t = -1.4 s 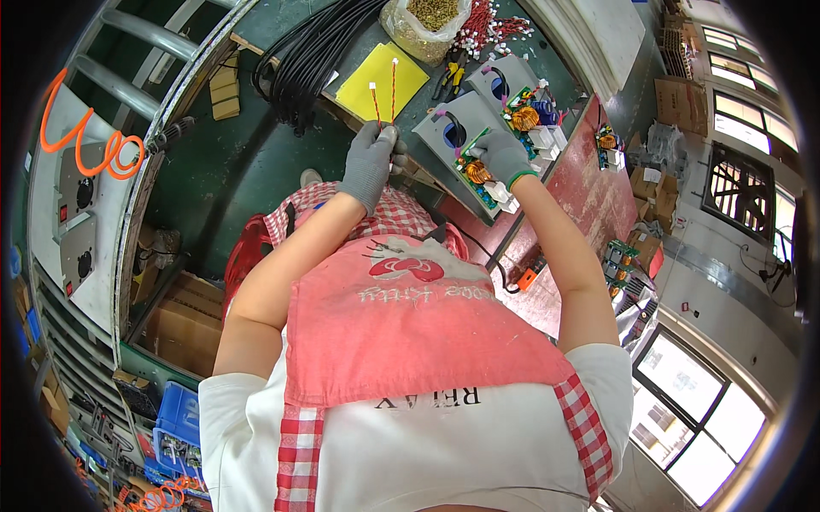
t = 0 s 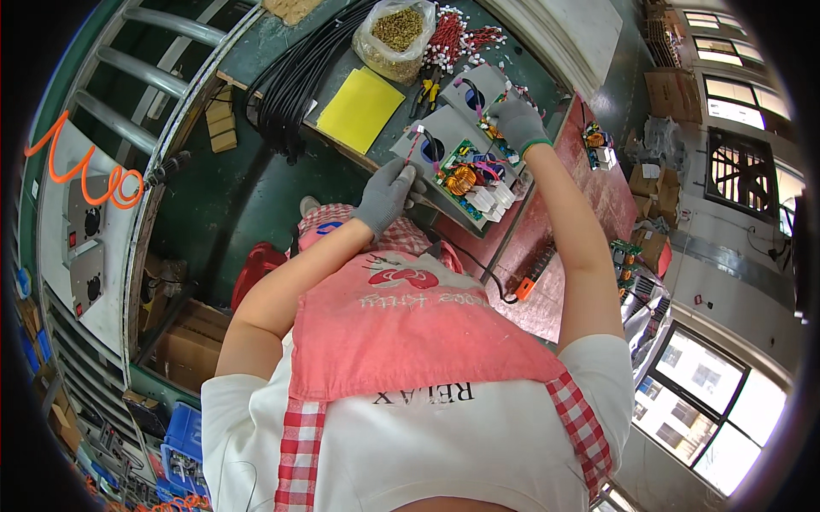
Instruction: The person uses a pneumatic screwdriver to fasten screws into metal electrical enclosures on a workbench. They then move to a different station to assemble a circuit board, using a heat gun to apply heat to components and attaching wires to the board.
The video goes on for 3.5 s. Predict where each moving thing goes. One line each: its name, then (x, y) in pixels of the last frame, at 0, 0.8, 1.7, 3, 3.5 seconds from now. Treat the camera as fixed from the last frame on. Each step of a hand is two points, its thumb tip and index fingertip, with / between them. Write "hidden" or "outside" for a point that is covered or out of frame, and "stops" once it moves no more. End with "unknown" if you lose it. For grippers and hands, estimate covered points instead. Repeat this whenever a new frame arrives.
red twisted wire with white connectors: (413, 147) (406, 139) (422, 149) (437, 137) (411, 146)
left hand: (411, 168)/(419, 176) (408, 157)/(418, 163) (426, 172)/(431, 179) (397, 200)/(396, 199) (432, 205)/(434, 205)
right hand: (496, 118)/(493, 114) (490, 119)/(489, 118) (424, 138)/(420, 130) (452, 174)/(453, 171) (556, 124)/(556, 120)

